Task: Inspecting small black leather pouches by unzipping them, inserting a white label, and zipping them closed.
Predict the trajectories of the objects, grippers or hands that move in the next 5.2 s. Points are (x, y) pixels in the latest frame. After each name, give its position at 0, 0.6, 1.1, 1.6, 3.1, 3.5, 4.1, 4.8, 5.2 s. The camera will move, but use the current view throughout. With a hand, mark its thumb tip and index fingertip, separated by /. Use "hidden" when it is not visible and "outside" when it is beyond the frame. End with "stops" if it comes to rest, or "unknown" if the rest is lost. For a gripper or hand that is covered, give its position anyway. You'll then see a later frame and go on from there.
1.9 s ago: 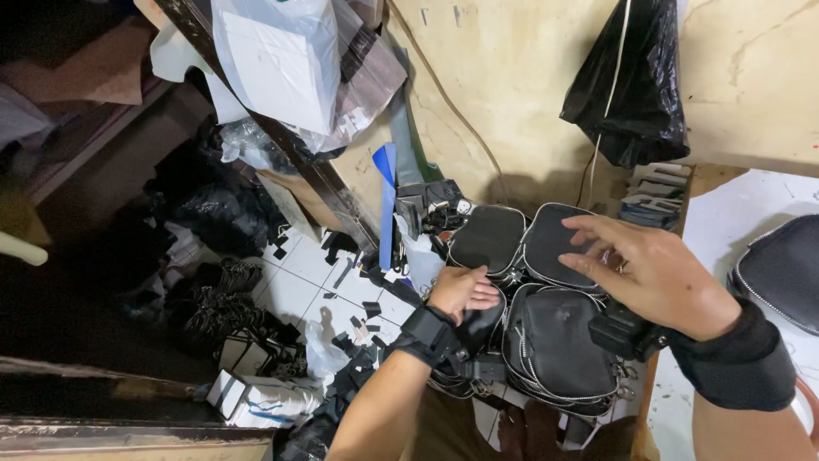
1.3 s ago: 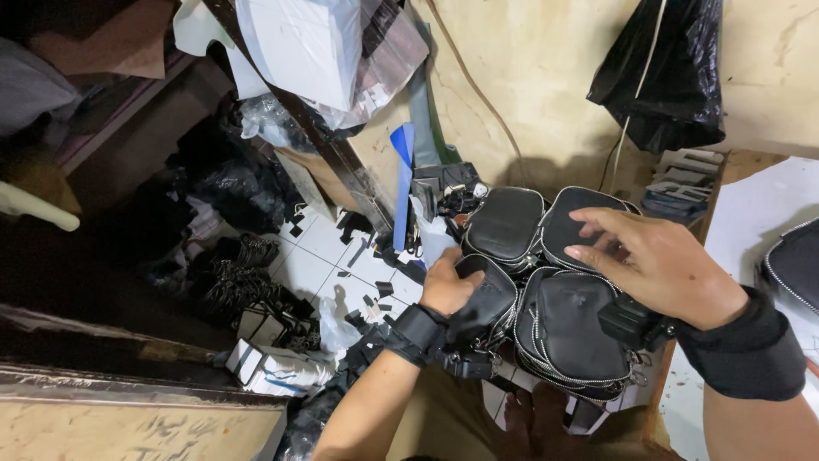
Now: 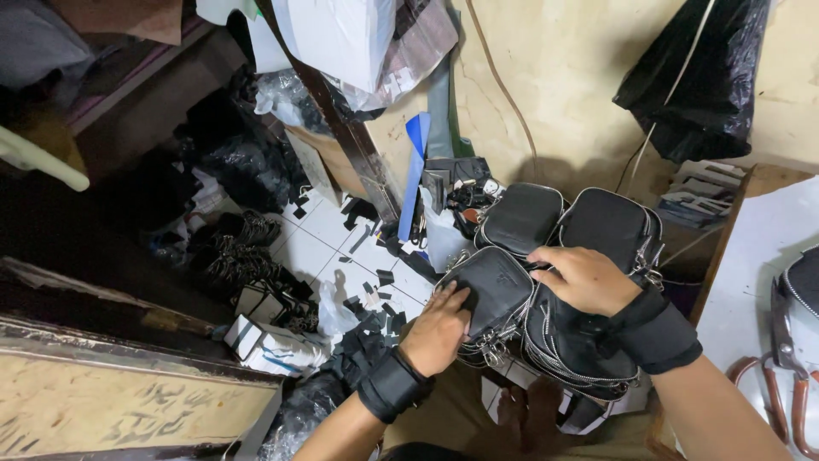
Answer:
black zippered pouch panel with white backing: (488, 291) (489, 290) (491, 286) (515, 313) (511, 302) (509, 305) (511, 309) (506, 310) (501, 307)
left hand: (462, 341)/(464, 324) (475, 341)/(477, 304) (464, 286)/(469, 275) (467, 261)/(474, 275) (494, 289)/(502, 278) (493, 289)/(504, 279) (494, 292)/(505, 280) stops
right hand: (537, 275)/(533, 262) (529, 282)/(523, 266) (517, 298)/(508, 262) (541, 282)/(528, 269) (538, 278)/(536, 264) (540, 270)/(536, 264) (534, 272)/(534, 267) (513, 296)/(515, 261) (527, 281)/(521, 273)

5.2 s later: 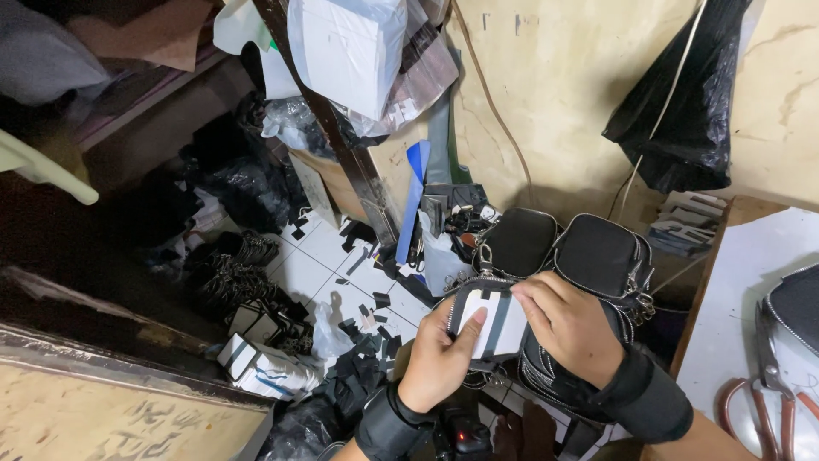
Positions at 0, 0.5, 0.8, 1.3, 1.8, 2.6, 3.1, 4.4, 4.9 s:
left hand: (484, 311)/(494, 299) (486, 315)/(492, 305) (486, 315)/(496, 302) (493, 318)/(499, 309) (492, 316)/(499, 304) (486, 310)/(494, 304) (489, 311)/(495, 311) (483, 310)/(489, 310) (462, 308)/(470, 292)

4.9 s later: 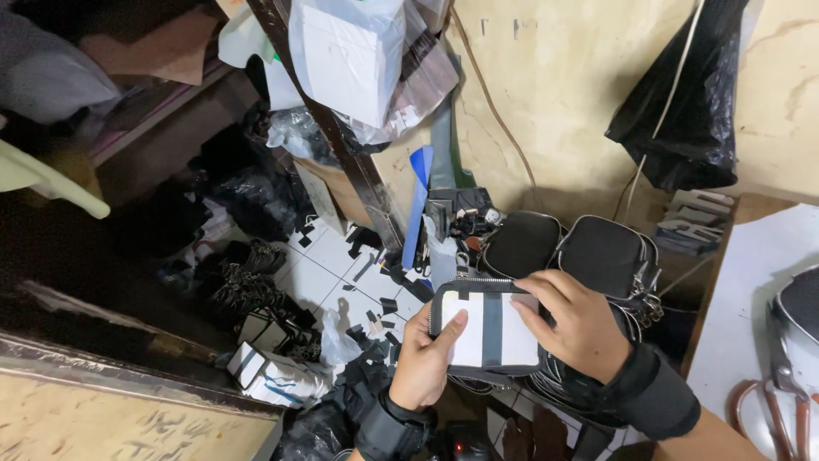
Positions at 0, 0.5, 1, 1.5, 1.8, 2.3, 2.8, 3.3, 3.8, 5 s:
black zippered pouch panel with white backing: (491, 329) (494, 327) (495, 332) (500, 338) (504, 347) stops
left hand: (464, 313)/(471, 297) (467, 313)/(473, 295) (482, 320)/(488, 303) (479, 309)/(472, 305) (488, 317)/(482, 308) (488, 320)/(483, 312) stops
right hand: (516, 306)/(518, 283) (511, 320)/(509, 323) (508, 318)/(509, 312) (514, 320)/(511, 307) (507, 316)/(504, 294) (515, 312)/(509, 294) (517, 316)/(511, 296) (512, 321)/(510, 308) (527, 310)/(527, 306) (535, 294)/(535, 296)

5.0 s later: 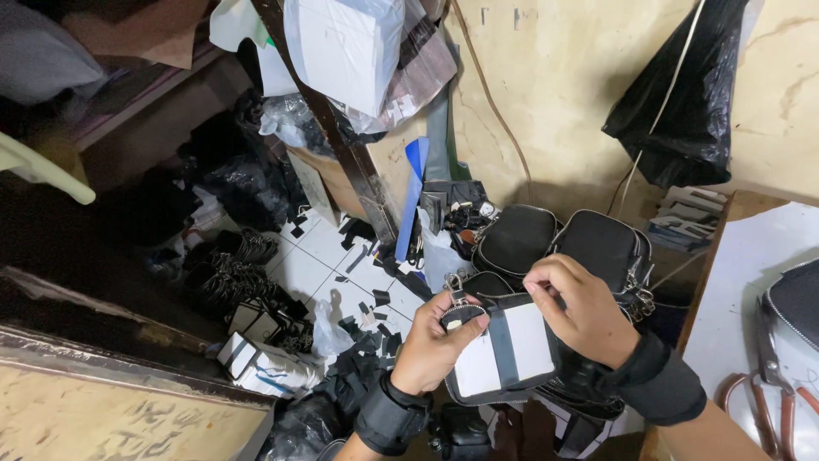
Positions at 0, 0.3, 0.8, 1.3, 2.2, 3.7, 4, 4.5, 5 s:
black zippered pouch panel with white backing: (503, 347) (500, 339) (507, 274) (511, 273) (513, 289) (508, 305) (511, 304) (518, 306) (510, 307)
left hand: (487, 317)/(483, 308) (487, 307)/(482, 296) (479, 301)/(468, 309) (473, 305)/(475, 291) (495, 313)/(498, 301) (497, 317)/(498, 307) stops
right hand: (533, 288)/(533, 291) (516, 311)/(507, 282) (557, 268)/(569, 247) (560, 265)/(569, 245) (513, 305)/(510, 306) (513, 319)/(512, 298) (512, 313)/(509, 309) (518, 310)/(513, 303) (514, 317)/(512, 310)

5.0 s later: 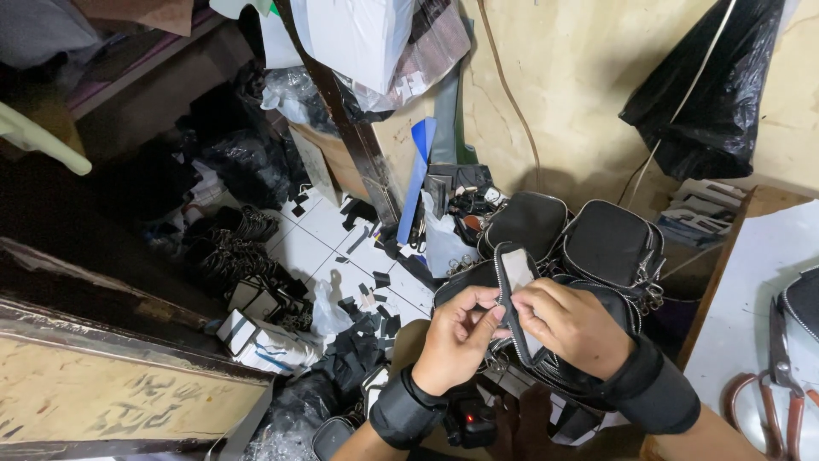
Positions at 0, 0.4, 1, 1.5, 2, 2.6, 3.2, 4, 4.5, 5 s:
black zippered pouch panel with white backing: (518, 300) (520, 300) (514, 298) (512, 297) (509, 295) (506, 295) (503, 297) (499, 289) (466, 304) (448, 347)
left hand: (504, 313)/(506, 297) (503, 311)/(509, 295) (495, 306)/(498, 292) (491, 304)/(495, 289) (491, 302)/(495, 287) (489, 301)/(492, 285) (490, 299)/(488, 283) (472, 293)/(471, 278) (420, 292)/(419, 278) (419, 319)/(426, 308)
right hand: (522, 310)/(520, 303) (520, 308)/(519, 298) (513, 314)/(514, 314) (516, 313)/(513, 307) (522, 316)/(520, 306) (511, 318)/(508, 303) (509, 309)/(506, 310) (533, 297)/(528, 287) (499, 316)/(508, 321) (480, 317)/(483, 327)

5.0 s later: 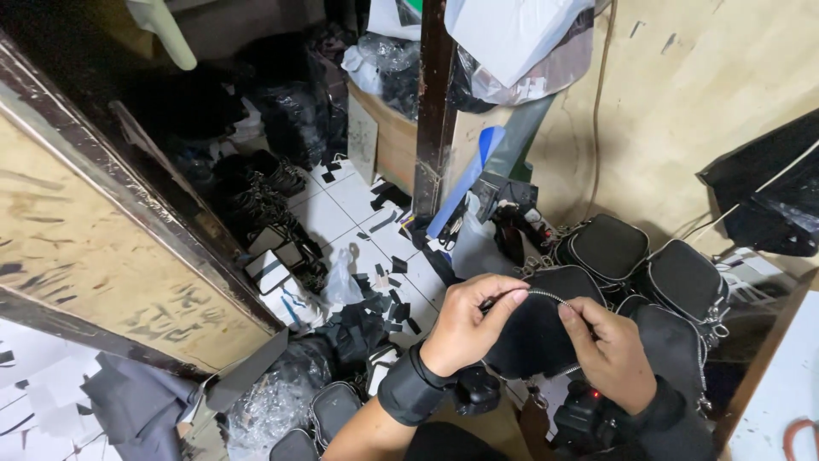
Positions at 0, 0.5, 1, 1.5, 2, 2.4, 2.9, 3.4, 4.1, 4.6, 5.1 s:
black zippered pouch panel with white backing: (532, 332) (528, 350) (525, 318) (519, 315) (516, 315) (539, 330) (546, 335) (540, 310) (545, 306) stops
left hand: (524, 294)/(529, 288) (508, 302)/(506, 318) (526, 317)/(522, 301) (508, 297)/(516, 286) (503, 301)/(501, 294) (526, 307)/(525, 299) (541, 315)/(539, 309) (538, 301)/(541, 291) (542, 304)/(549, 296) (539, 306)/(543, 298) (536, 308)/(543, 298)
right hand: (563, 312)/(559, 324) (552, 325)/(552, 343) (547, 323)/(549, 313) (522, 309)/(528, 285) (524, 288)/(517, 278) (564, 299)/(549, 280) (574, 304)/(570, 305) (564, 318)/(553, 303) (564, 317)/(556, 307) (561, 313)/(563, 301) (569, 312)/(564, 315)

